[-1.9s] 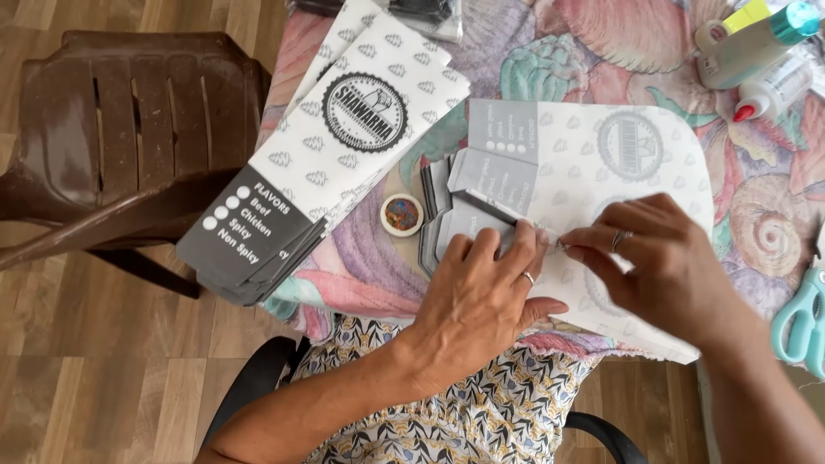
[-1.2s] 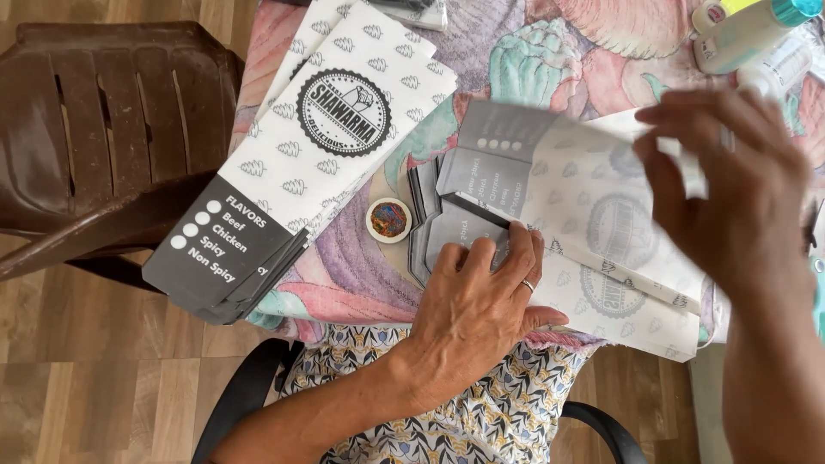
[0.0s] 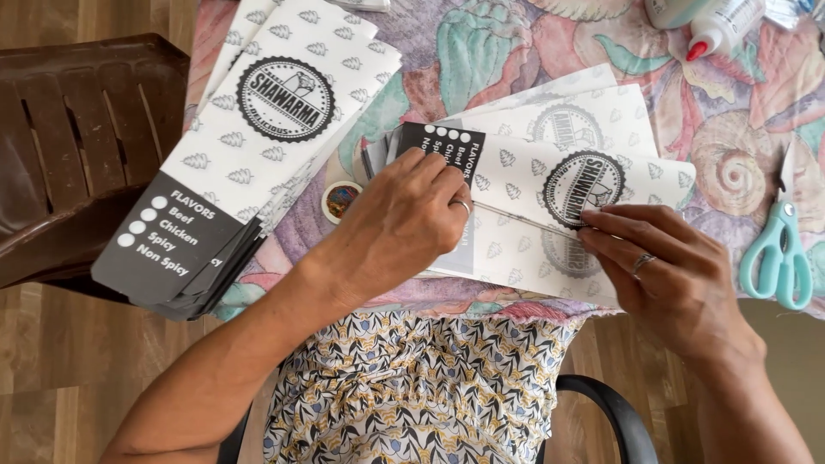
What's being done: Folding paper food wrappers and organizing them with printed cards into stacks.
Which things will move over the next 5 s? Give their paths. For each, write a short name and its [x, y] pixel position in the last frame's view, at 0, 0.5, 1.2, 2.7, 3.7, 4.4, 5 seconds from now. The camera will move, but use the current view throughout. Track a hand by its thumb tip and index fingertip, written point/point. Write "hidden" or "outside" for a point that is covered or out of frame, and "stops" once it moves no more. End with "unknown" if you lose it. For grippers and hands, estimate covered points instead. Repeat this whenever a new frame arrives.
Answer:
printed shawarma paper wrapper: [541, 180] [546, 179] [547, 185] [502, 159] [530, 207] [501, 200] [511, 199]
small round blue jar with cream lid: [340, 201] [340, 201] [340, 201] [340, 201] [408, 141] [383, 135] [441, 138]
left hand: [428, 182]/[432, 220] [428, 173]/[412, 218] [446, 178]/[448, 197] [466, 251]/[523, 224] [469, 270]/[527, 237] [452, 259]/[521, 224] [444, 277]/[519, 235]
right hand: [583, 249]/[578, 236] [600, 249]/[606, 234] [624, 272]/[620, 261] [513, 197]/[484, 184] [417, 163]/[399, 134] [391, 153]/[375, 132] [455, 160]/[438, 136]

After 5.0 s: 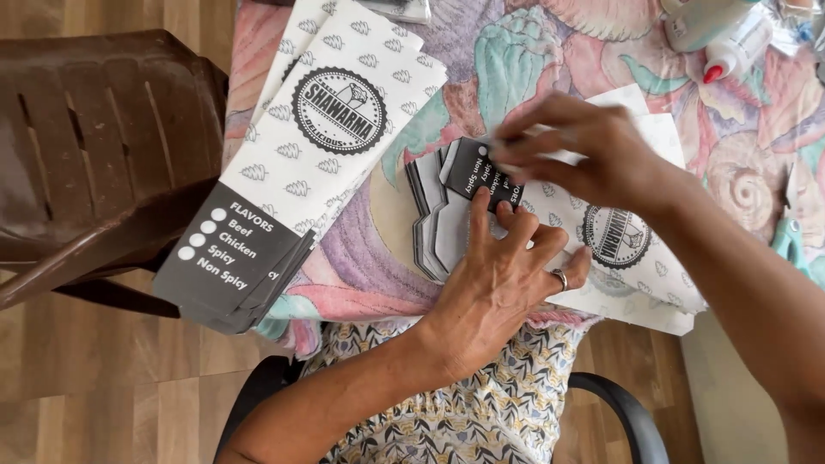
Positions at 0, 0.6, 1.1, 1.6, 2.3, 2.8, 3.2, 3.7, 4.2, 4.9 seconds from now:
printed shawarma paper wrapper: [574, 217] [574, 210] [565, 230] [575, 214] [430, 108] [307, 156] stops
printed shawarma paper wrapper: [651, 139] [651, 139] [651, 139] [651, 139] [651, 139] [651, 139] [582, 226] [568, 202] [576, 211] [585, 215]
small round blue jar with cream lid: [505, 155] [680, 210] [700, 222] [717, 232] [712, 231] [732, 236] stops
left hand: [491, 289]/[577, 251] [483, 276]/[579, 246] [523, 316]/[580, 249] [537, 253]/[569, 245] [365, 127]/[374, 101] [322, 246]/[237, 158] [382, 241]/[319, 134] [495, 278]/[472, 268] [494, 278]/[470, 273] [494, 281]/[485, 269]
right hand: [514, 176]/[500, 152] [677, 239]/[678, 211] [541, 186]/[520, 165] [712, 233]/[724, 215] [704, 244]/[719, 221] [692, 276]/[725, 240] [620, 320]/[624, 293] [616, 291]/[603, 257] [627, 314]/[609, 287] [641, 308]/[634, 288]

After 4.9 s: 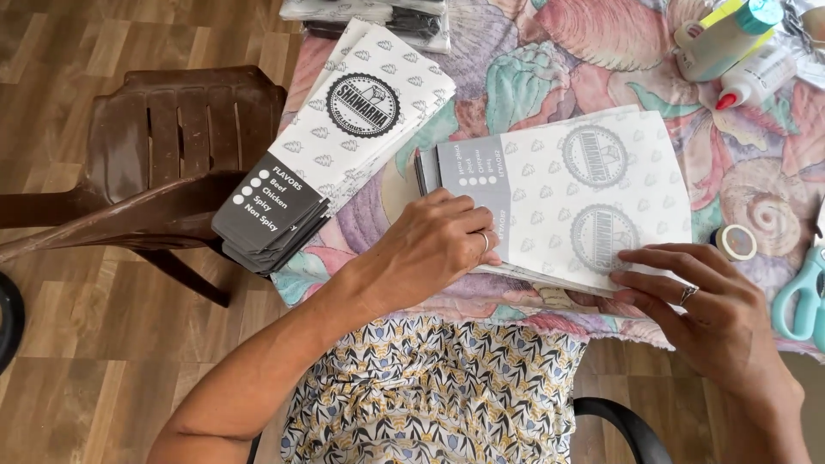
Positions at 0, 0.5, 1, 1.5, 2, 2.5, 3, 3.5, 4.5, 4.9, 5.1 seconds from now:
printed shawarma paper wrapper: [567, 200] [569, 198] [571, 199] [568, 198] [573, 196] [572, 192] [572, 194] [572, 192] [576, 187] [587, 189] [589, 191]
left hand: [490, 260]/[481, 248] [497, 259]/[481, 248] [503, 247]/[485, 248] [484, 227]/[500, 225] [496, 249]/[495, 230] [475, 246]/[465, 235] [467, 244]/[458, 233] [468, 231]/[451, 229] [499, 260]/[500, 247] [481, 271]/[539, 255] [481, 271]/[541, 257]
right hand: [626, 295]/[619, 274] [629, 286]/[624, 276] [576, 283]/[583, 265] [536, 253]/[548, 245] [540, 258]/[539, 249] [522, 254]/[524, 252] [528, 257]/[526, 258] [529, 253]/[533, 253] [557, 262]/[570, 261] [590, 269]/[593, 266] [588, 268]/[590, 268]

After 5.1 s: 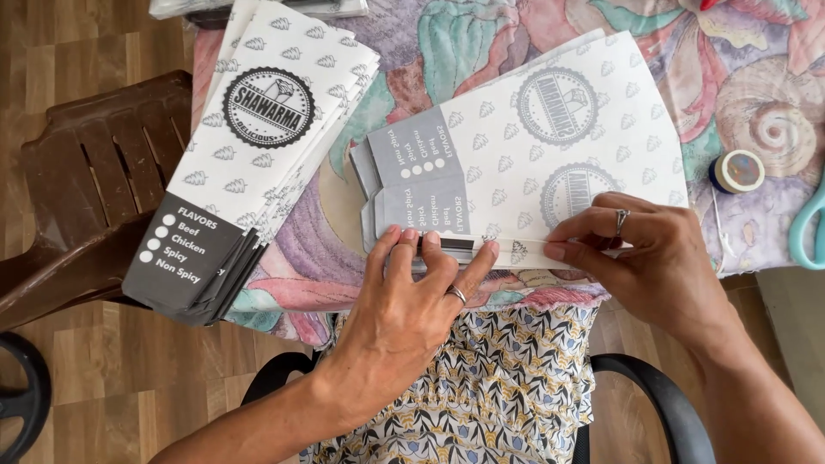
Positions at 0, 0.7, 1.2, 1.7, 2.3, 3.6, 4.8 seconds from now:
printed shawarma paper wrapper: [528, 165] [537, 169] [542, 167] [543, 167] [534, 160] [528, 160] [503, 168]
small round blue jar with cream lid: [737, 171] [737, 171] [737, 171] [737, 171] [737, 171] [621, 238] [500, 249]
left hand: [429, 275]/[490, 249] [436, 266]/[564, 247] [465, 264]/[578, 248] [465, 264]/[576, 249] [466, 261]/[568, 241] [440, 260]/[567, 232] [462, 263]/[452, 235]
right hand: [550, 248]/[552, 247] [632, 251]/[634, 252] [613, 251]/[633, 249] [652, 251]/[665, 244] [657, 234]/[679, 238] [607, 270]/[615, 245] [493, 284]/[500, 241]

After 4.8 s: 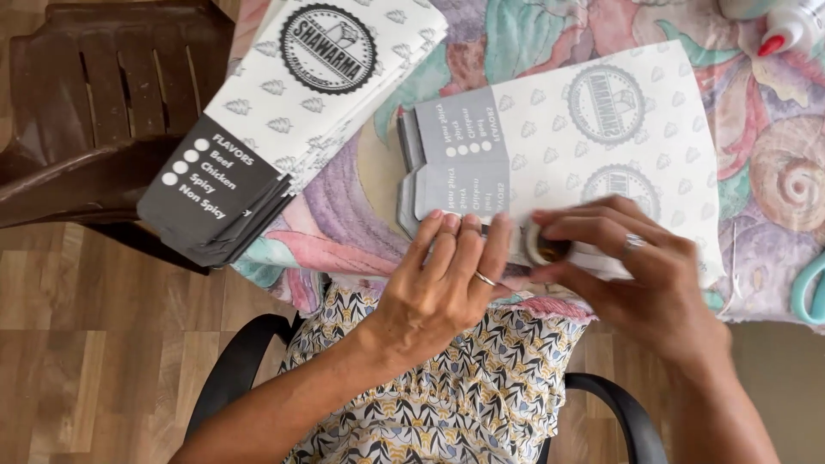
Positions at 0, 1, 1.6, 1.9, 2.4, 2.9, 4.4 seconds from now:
printed shawarma paper wrapper: [567, 161] [555, 169] [561, 167] [559, 166] [559, 167] [552, 172] [564, 173]
small round blue jar with cream lid: [548, 241] hidden hidden hidden [362, 189] stops
left hand: [497, 250]/[499, 219] [429, 228]/[424, 201] [383, 218]/[391, 180] [410, 214]/[421, 195] [482, 260]/[493, 240] [506, 272]/[485, 241] [491, 211]/[477, 201]
right hand: [531, 276]/[548, 234] [552, 257]/[551, 248] [552, 249]/[548, 240] [550, 246]/[548, 239] [554, 244]/[534, 239] [720, 180]/[710, 160] [541, 220]/[535, 213]

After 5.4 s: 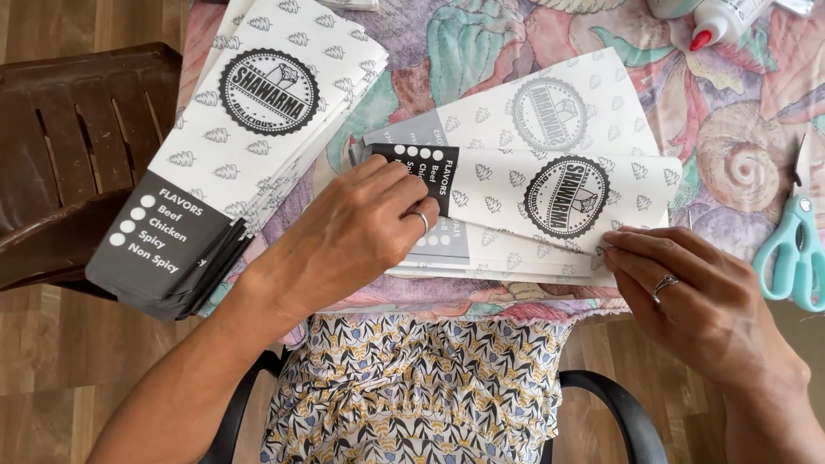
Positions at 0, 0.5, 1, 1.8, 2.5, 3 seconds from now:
printed shawarma paper wrapper: [526, 191] [521, 187] [512, 185] [483, 196] [502, 189] [489, 204]
small round blue jar with cream lid: [314, 215] [314, 215] [314, 215] [467, 157] [546, 139] [358, 148]
left hand: [405, 198]/[406, 221] [433, 201]/[415, 218] [456, 249]/[478, 212] [459, 288]/[491, 222] [428, 250]/[485, 212] [471, 286]/[485, 227]
right hand: [611, 264]/[606, 254] [603, 262]/[600, 244] [616, 256]/[566, 245] [463, 190]/[443, 160] [549, 173]/[537, 148] [362, 169]/[342, 155]

